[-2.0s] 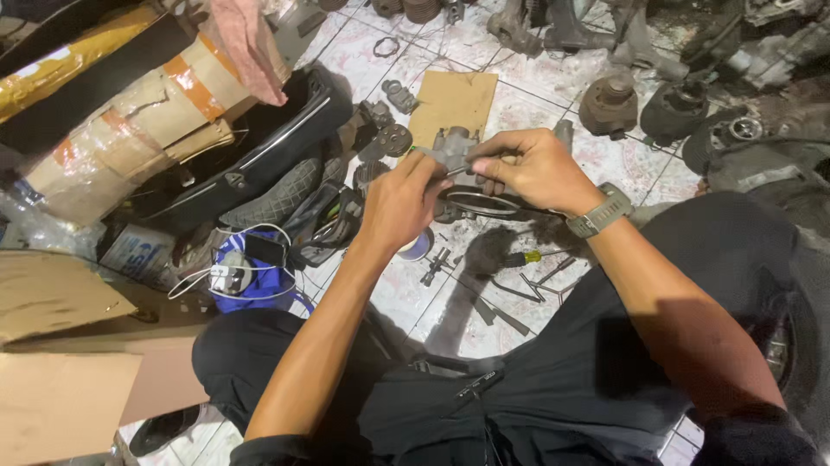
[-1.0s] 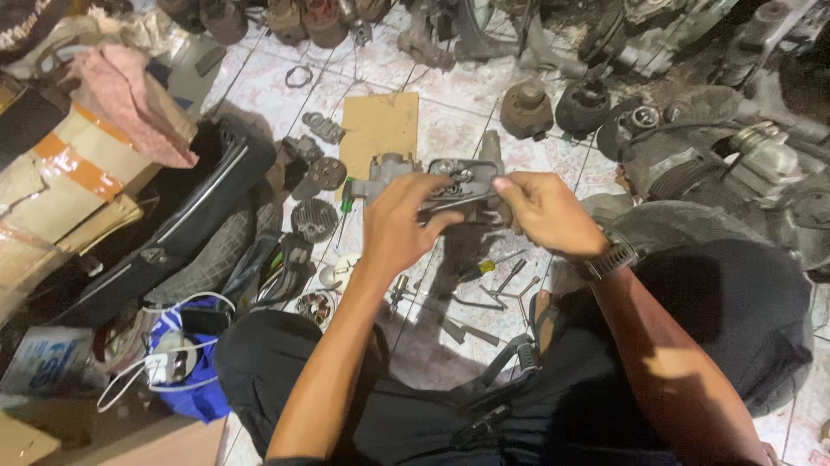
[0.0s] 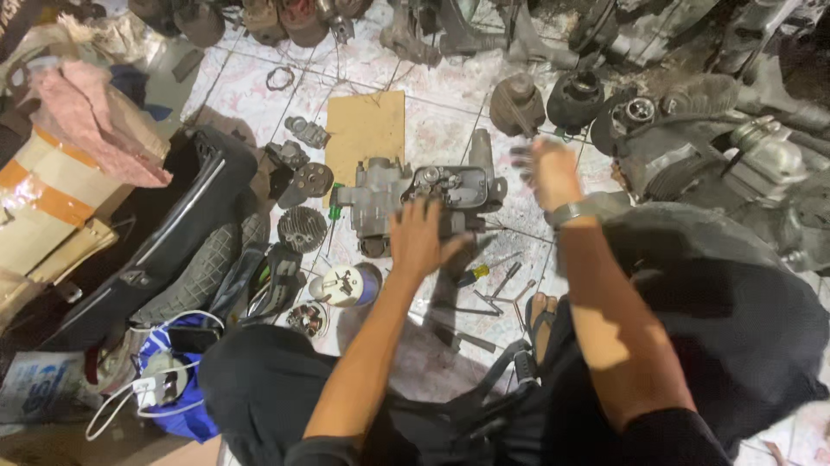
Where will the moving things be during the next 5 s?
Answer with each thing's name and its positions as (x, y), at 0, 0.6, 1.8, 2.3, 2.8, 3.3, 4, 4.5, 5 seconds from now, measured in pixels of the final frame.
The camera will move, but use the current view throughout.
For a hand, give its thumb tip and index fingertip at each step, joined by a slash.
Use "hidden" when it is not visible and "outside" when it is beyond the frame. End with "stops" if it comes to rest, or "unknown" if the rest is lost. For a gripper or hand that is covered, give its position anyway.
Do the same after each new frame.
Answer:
grey metal engine crankcase: (425, 197) (425, 197) (423, 180) (425, 179) (415, 192) (387, 204) (378, 211) (381, 206) (378, 201)
long metal stud rods: (524, 127) (505, 178) (518, 179) (525, 148) (508, 106) (451, 115) (428, 145) (409, 144) (378, 135)
left hand: (470, 237)/(439, 202) (454, 229)/(444, 205) (438, 219)/(430, 189) (415, 184)/(386, 174) (379, 198)/(340, 176) (346, 201)/(308, 190) (330, 194)/(312, 190) (361, 175)/(326, 177) (354, 172)/(319, 170)
right hand: (526, 139)/(518, 154) (509, 195)/(500, 204) (510, 200)/(504, 201) (524, 165)/(511, 167) (507, 138)/(491, 145) (459, 149)/(446, 157) (437, 182)/(426, 189) (423, 180)/(413, 185) (411, 146)/(405, 146)

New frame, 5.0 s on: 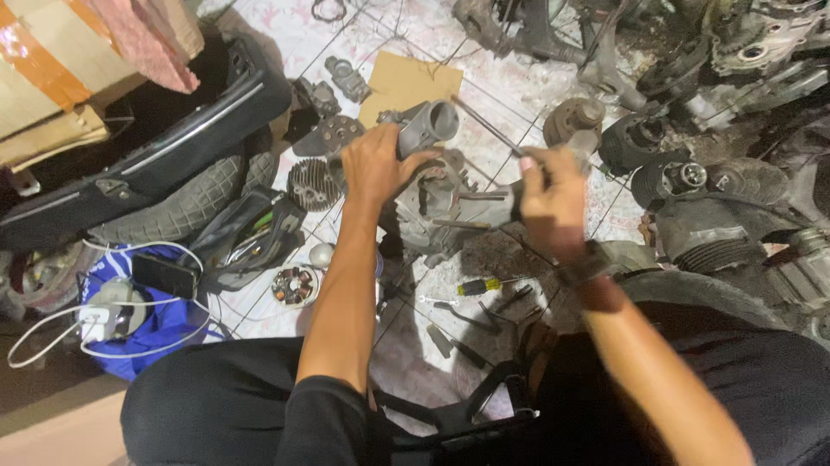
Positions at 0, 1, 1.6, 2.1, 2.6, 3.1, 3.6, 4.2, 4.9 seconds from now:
long metal stud rods: (493, 131) (473, 207) hidden hidden hidden hidden hidden hidden hidden
left hand: (437, 159)/(398, 142) (433, 156)/(398, 142) (448, 150)/(414, 133) stops
right hand: (529, 157)/(518, 154) (459, 194)/(457, 194) (459, 199)/(472, 204) (453, 198)/(470, 200) (446, 201)/(462, 195) (455, 198)/(469, 199) (444, 196)/(460, 204) (456, 204)/(460, 195) (456, 197)/(472, 203)

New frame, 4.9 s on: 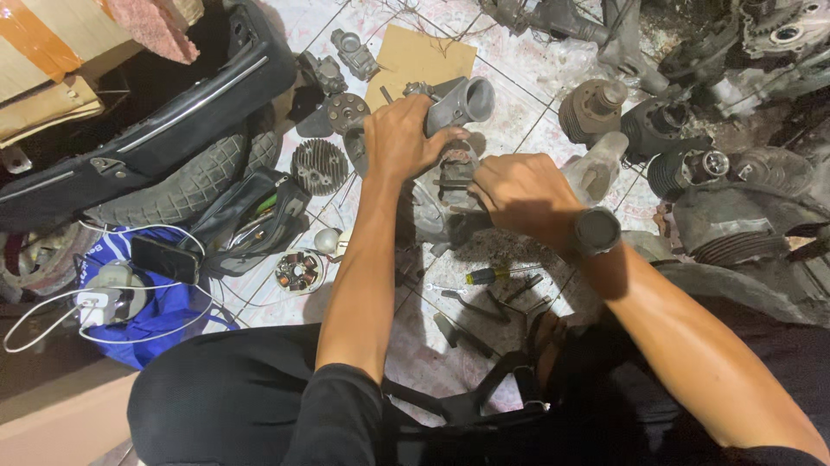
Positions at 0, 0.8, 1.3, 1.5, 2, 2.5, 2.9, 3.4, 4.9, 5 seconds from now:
right hand: (474, 184)/(490, 191) (501, 195)/(489, 183) (491, 193)/(491, 187) (477, 188)/(488, 188) (467, 183)/(480, 190) (462, 187)/(471, 185) (462, 176)/(487, 190) (468, 171)/(485, 186) (468, 173)/(490, 190) (472, 176)/(485, 183)

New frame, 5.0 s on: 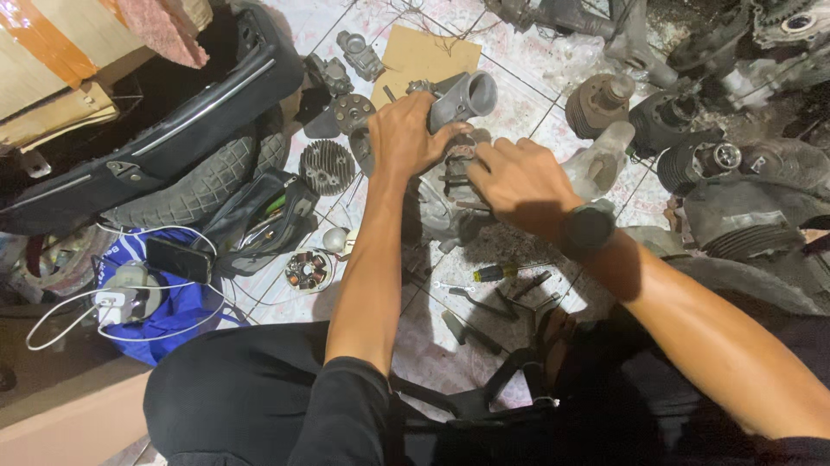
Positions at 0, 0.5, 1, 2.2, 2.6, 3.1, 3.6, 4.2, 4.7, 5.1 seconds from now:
grey metal engine crankcase: (459, 168) (461, 165) (455, 164) (454, 165) (455, 163) (449, 163) (446, 162) (443, 169) stops
long metal stud rods: hidden hidden (503, 174) (486, 162) (486, 155) (481, 148) hidden hidden hidden hidden
left hand: (466, 129)/(433, 110) (473, 122)/(428, 115) (460, 127)/(422, 110) (442, 117)/(407, 108) (445, 113)/(407, 109) (444, 115)/(410, 107) (441, 113)/(405, 108) (439, 117)/(403, 114) (436, 124)/(400, 113) (440, 128)/(404, 117)
right hand: (476, 171)/(489, 178) (481, 190)/(479, 152) (494, 183)/(491, 172) (474, 165)/(466, 154) (478, 147)/(484, 145) (472, 157)/(485, 148) (469, 145)/(488, 157) (478, 148)/(487, 159) (387, 252)/(380, 258) (358, 241)/(356, 242)

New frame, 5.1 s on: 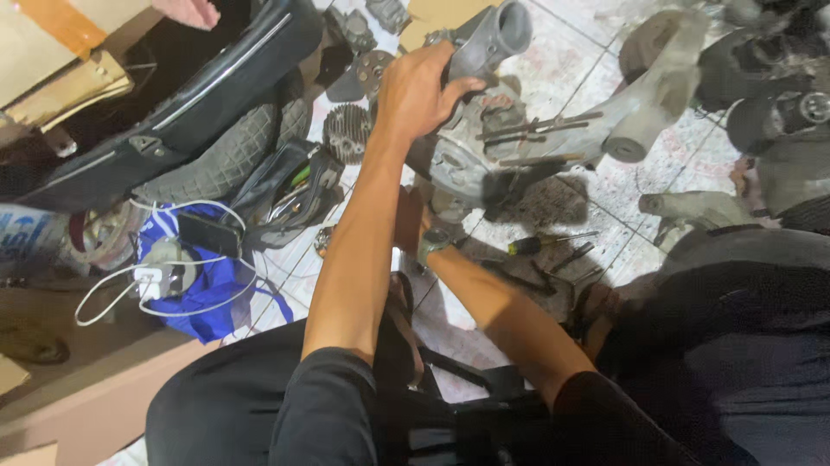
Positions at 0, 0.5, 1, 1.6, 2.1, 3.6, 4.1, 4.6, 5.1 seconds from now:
long metal stud rods: hidden hidden (624, 214) (583, 133) (561, 133) (529, 137) (529, 136) (526, 134) (535, 134)
left hand: (483, 81)/(440, 69) (486, 75)/(445, 66) (484, 83)/(459, 63) (481, 81)/(456, 64) (483, 88)/(458, 68) (455, 90)/(425, 81) stops
right hand: (389, 210)/(387, 211) (500, 224)/(496, 205) (569, 123)/(581, 129) (559, 116)/(575, 132) (543, 136)/(558, 122) (517, 132)/(529, 125) (510, 131)/(522, 123) (513, 133)/(522, 117) (519, 140)/(540, 121)

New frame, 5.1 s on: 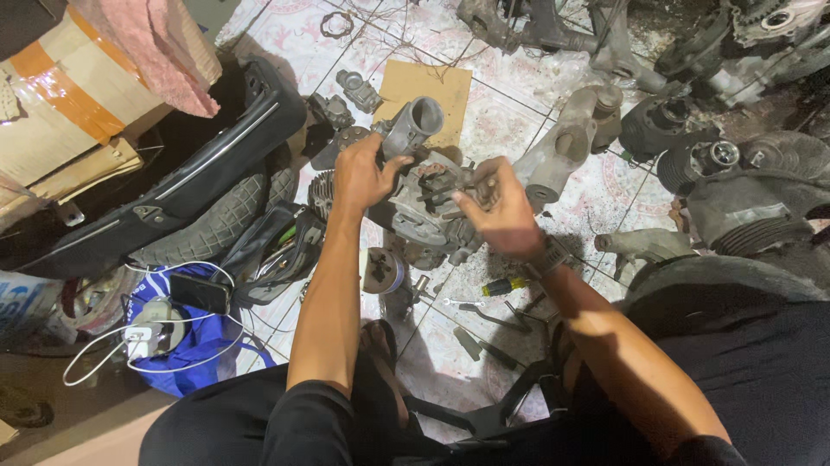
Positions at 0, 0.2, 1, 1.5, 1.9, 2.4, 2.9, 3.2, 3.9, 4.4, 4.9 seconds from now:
long metal stud rods: (469, 192) (466, 185) (453, 187) (465, 185) (462, 186) (455, 187) stops
right hand: (457, 197)/(472, 181) (481, 180)/(468, 160) (455, 187)/(473, 189) (491, 187)/(472, 151) (482, 188)/(470, 178) (475, 185)/(472, 177) (473, 193)/(473, 173) (478, 195)/(481, 184) (480, 186)/(481, 178) stops

